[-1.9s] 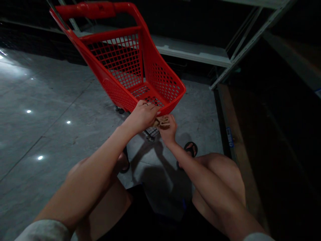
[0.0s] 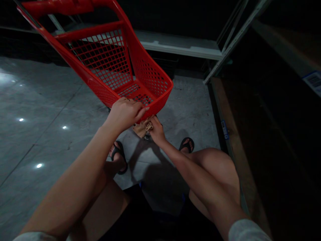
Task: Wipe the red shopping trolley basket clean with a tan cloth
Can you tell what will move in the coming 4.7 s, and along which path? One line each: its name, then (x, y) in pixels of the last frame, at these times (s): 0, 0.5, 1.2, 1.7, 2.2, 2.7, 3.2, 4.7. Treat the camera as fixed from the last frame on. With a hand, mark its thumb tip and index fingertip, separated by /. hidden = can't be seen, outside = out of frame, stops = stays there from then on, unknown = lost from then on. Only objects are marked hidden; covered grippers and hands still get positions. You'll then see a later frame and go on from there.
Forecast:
red shopping trolley: (113, 63) (116, 63) (115, 64) (111, 64) (106, 62) (97, 69) (96, 69) (138, 79)
tan cloth: (143, 129) (151, 103) (167, 98) (176, 95) (163, 109) (162, 92) (147, 109) (199, 96)
left hand: (145, 108)/(141, 111) (144, 111)/(142, 111) (148, 110)/(143, 112) (148, 110)/(143, 113) (149, 111)/(144, 112) (137, 111)/(135, 99) (135, 107)/(125, 104) (150, 107)/(133, 108)
right hand: (149, 127)/(147, 125) (158, 105)/(158, 103) unknown

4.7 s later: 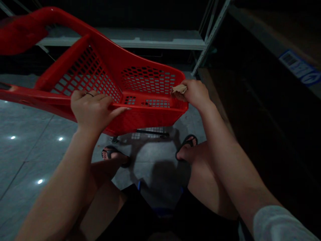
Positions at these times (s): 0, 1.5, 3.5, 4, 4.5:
red shopping trolley: (110, 80) (119, 74) (124, 75) (123, 75) (123, 78)
tan cloth: (180, 89) (191, 93) (194, 96) (198, 97) (203, 97)
left hand: (127, 107)/(111, 111) (151, 96)/(145, 98) (145, 96)/(135, 99) (146, 97)/(136, 98) (150, 100)/(141, 102)
right hand: (175, 90)/(178, 91) (195, 94)/(189, 90) (187, 101)/(194, 91) unknown

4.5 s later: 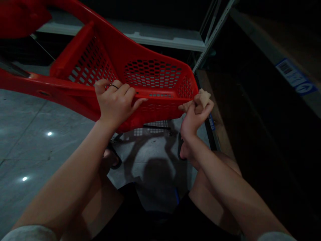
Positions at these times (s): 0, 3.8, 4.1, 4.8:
red shopping trolley: (115, 74) (117, 74) (116, 73) (124, 74)
tan cloth: (200, 100) (166, 114) (163, 110) (151, 95)
left hand: (145, 99)/(135, 102) (149, 102)/(141, 101) (149, 99)/(141, 101) (149, 106)/(145, 105)
right hand: (176, 103)/(177, 101) (164, 116)/(166, 107) unknown

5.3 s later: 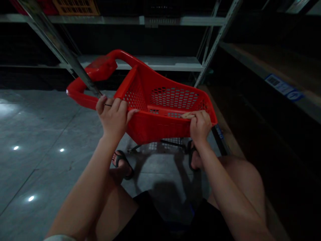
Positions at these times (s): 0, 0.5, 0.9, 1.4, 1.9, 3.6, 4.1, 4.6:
red shopping trolley: (153, 102) (161, 110) (168, 117) (168, 121) (164, 118) (163, 122) (162, 114) (159, 108)
tan cloth: (188, 116) (160, 113) (174, 120) (156, 120) (153, 119) (148, 135) (161, 151) (154, 133)
left hand: (135, 108)/(130, 109) (118, 117)/(114, 102) (126, 96)/(121, 108) (130, 107)/(117, 116) (126, 105)/(120, 111) (126, 126)/(118, 110) (154, 130)/(157, 118) (158, 118)/(155, 114)
right hand: (193, 117)/(187, 115) (166, 114)/(162, 115) (177, 121)/(175, 125) (163, 124)/(160, 126) (160, 119)/(155, 121) (149, 137)/(145, 129) (159, 149)/(159, 144) (153, 136)/(152, 131)

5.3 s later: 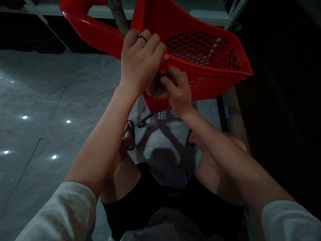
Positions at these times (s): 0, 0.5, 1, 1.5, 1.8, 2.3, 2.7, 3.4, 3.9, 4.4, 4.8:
red shopping trolley: (168, 50) (169, 48) (167, 45) (160, 44) (159, 41) (161, 37) (163, 38) (161, 42) (162, 42) (165, 42) (163, 39)
tan cloth: (158, 87) (154, 98) (153, 99) (155, 92) (158, 98) (183, 66) (164, 98) (174, 87) (176, 92) (173, 103) (193, 86)
left hand: (170, 54)/(164, 54) (163, 54)/(155, 52) (164, 55)/(158, 53) (161, 54)/(158, 53) (163, 54)/(158, 55) (164, 54)/(161, 57) (163, 53)/(165, 52) (173, 62)/(173, 59) (172, 64)/(174, 59) (171, 68)/(180, 56) (170, 67)/(179, 57)
right hand: (164, 84)/(158, 82) (159, 101)/(153, 101) (157, 102)/(151, 99) (164, 92)/(160, 89) (165, 100)/(161, 100) (183, 74)/(180, 68) (170, 99)/(167, 99) (177, 86)/(174, 87) (182, 91)/(178, 92) (177, 104)/(173, 104) (198, 87)/(192, 88)

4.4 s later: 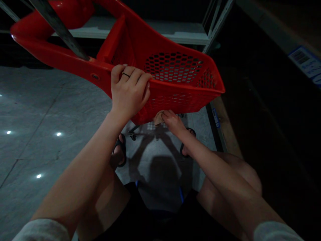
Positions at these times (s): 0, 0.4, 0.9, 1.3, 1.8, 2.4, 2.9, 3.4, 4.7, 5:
red shopping trolley: (139, 66) (138, 63) (140, 64) (143, 66) (144, 65) (145, 66) (146, 66) (144, 64) (136, 70) (139, 70)
tan cloth: (160, 117) (177, 101) (167, 115) (177, 108) (174, 112) (203, 98) (185, 110) (184, 113) (190, 94) (182, 93)
left hand: (148, 88)/(157, 77) (148, 87)/(156, 78) (167, 93)/(175, 82) (169, 97)/(176, 82) (169, 99)/(177, 83) (167, 99)/(177, 82) (168, 101)/(179, 82) (168, 100)/(177, 83) (118, 87)/(114, 61) (94, 64)/(60, 33)
right hand: (164, 118)/(160, 118) (181, 102)/(177, 103) (172, 121)/(167, 119) (187, 106)/(180, 102) (183, 116)/(177, 117) (210, 99)/(205, 95) (192, 115)/(187, 110) (195, 106)/(190, 104) (200, 83)/(196, 90) (193, 82)/(188, 88)

